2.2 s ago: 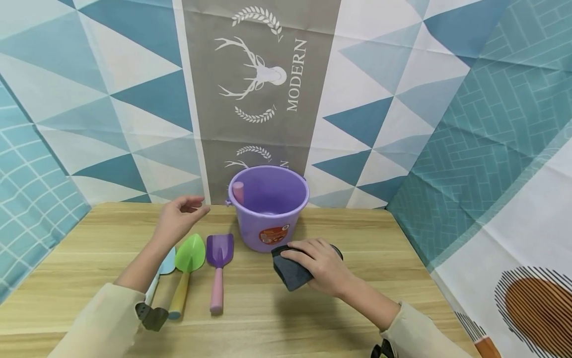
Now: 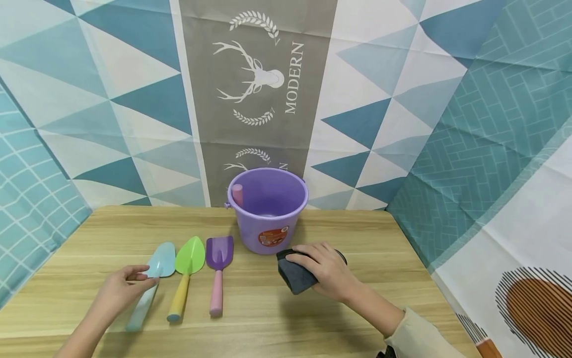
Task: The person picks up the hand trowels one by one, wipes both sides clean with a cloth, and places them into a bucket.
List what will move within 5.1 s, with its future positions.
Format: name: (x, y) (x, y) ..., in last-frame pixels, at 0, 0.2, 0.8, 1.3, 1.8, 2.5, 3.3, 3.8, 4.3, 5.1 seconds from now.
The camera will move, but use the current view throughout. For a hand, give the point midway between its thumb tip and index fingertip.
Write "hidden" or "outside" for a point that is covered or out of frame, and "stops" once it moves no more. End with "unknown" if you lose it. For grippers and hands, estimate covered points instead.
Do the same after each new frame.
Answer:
light blue hand trowel: (156, 276) (156, 276) (155, 280) (155, 277) (153, 277) (146, 274) (152, 266) (167, 265) (183, 269) (208, 277)
left hand: (144, 274) (144, 281) (145, 295) (139, 290) (138, 286) (129, 282) (136, 275) (150, 276) (165, 282) (191, 289)

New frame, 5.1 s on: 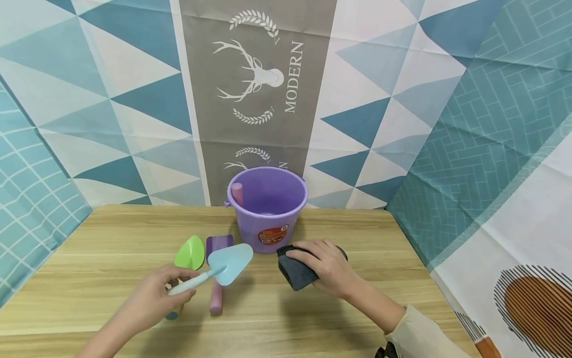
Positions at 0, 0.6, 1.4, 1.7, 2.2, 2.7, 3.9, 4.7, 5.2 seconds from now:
light blue hand trowel: (208, 274) (221, 278) (240, 286) (246, 288) (249, 289) (251, 286) (249, 280) (253, 275) (255, 265)
dark gray cloth: (303, 266) (301, 265) (293, 269) (287, 271) (284, 274) (284, 273) (300, 267) (302, 264) (294, 270)
left hand: (191, 286) (202, 290) (222, 296) (228, 300) (237, 297) (240, 295) (232, 291) (236, 287) (234, 282)
right hand: (290, 263) (288, 263) (279, 265) (273, 266) (262, 269) (265, 277) (277, 266) (278, 263) (269, 269)

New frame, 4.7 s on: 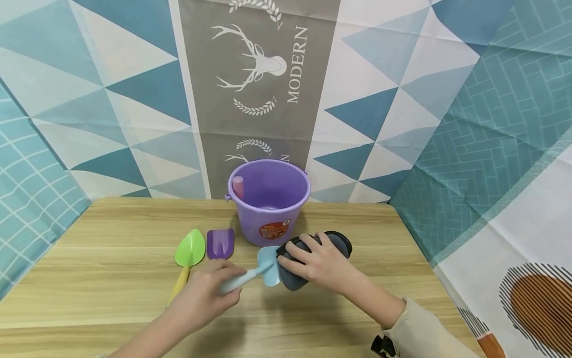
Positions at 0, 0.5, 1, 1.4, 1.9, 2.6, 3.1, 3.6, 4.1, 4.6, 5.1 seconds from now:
light blue hand trowel: (255, 272) (257, 262) (256, 265) (251, 267) (255, 271) (254, 266) (250, 262) (253, 260) (252, 262) (249, 259) (260, 253)
dark gray cloth: (305, 262) (296, 268) (299, 264) (312, 254) (294, 258) (304, 252) (310, 251) (294, 267) (306, 257) (314, 244) (313, 245)
left hand: (237, 285) (235, 280) (234, 280) (228, 282) (239, 281) (231, 279) (227, 276) (232, 273) (229, 277) (226, 274) (237, 270)
right hand: (281, 260) (271, 267) (275, 262) (289, 254) (269, 255) (279, 249) (284, 248) (268, 266) (282, 254) (303, 237) (301, 227)

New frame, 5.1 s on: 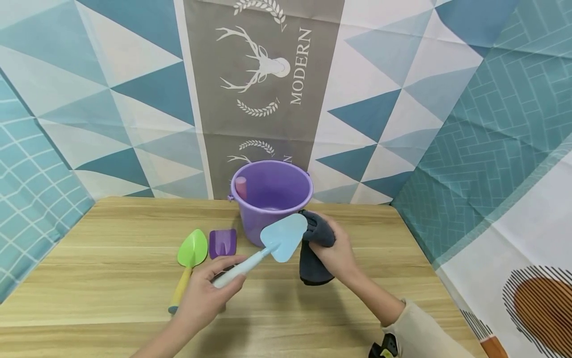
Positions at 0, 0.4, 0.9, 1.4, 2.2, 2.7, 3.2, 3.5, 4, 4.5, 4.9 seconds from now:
light blue hand trowel: (263, 254) (266, 248) (266, 247) (272, 251) (264, 246) (270, 249) (268, 240) (267, 244) (272, 246) (265, 238) (265, 245)
dark gray cloth: (316, 246) (312, 245) (306, 251) (316, 238) (318, 236) (314, 237) (301, 255) (317, 236) (314, 236) (299, 254) (316, 232)
left hand: (240, 270) (245, 266) (246, 266) (252, 270) (244, 265) (249, 267) (247, 260) (245, 263) (252, 265) (244, 258) (243, 263)
right hand: (304, 228) (297, 234) (291, 241) (305, 224) (310, 223) (303, 222) (290, 242) (307, 227) (306, 225) (290, 244) (308, 222)

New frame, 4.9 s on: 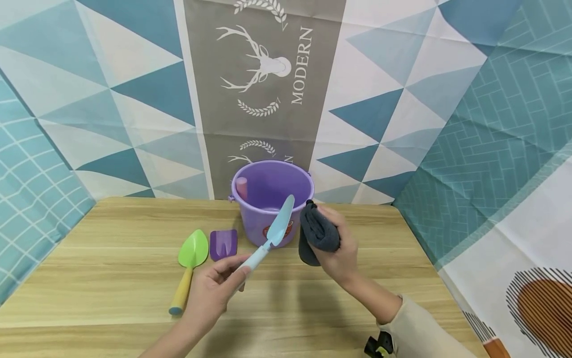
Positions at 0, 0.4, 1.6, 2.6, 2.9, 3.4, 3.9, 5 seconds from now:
light blue hand trowel: (266, 247) (273, 253) (274, 249) (270, 251) (264, 240) (266, 245) (262, 236) (244, 207)
dark gray cloth: (317, 234) (318, 230) (316, 235) (301, 250) (299, 255) (307, 252) (311, 249) (307, 263)
left hand: (244, 265) (250, 272) (250, 268) (245, 270) (241, 262) (240, 264) (231, 249) (222, 211)
right hand: (309, 223) (310, 219) (307, 224) (288, 239) (284, 246) (294, 241) (299, 240) (290, 258)

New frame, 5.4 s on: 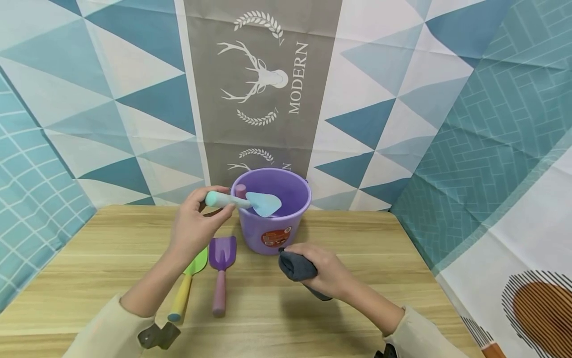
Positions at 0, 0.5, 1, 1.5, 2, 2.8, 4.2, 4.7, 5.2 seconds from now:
left hand: (223, 200) (228, 191) (231, 186) (235, 182) (239, 181) (237, 185) (235, 192) stops
right hand: (284, 266) (281, 270) (282, 274) (279, 276) (280, 277) stops

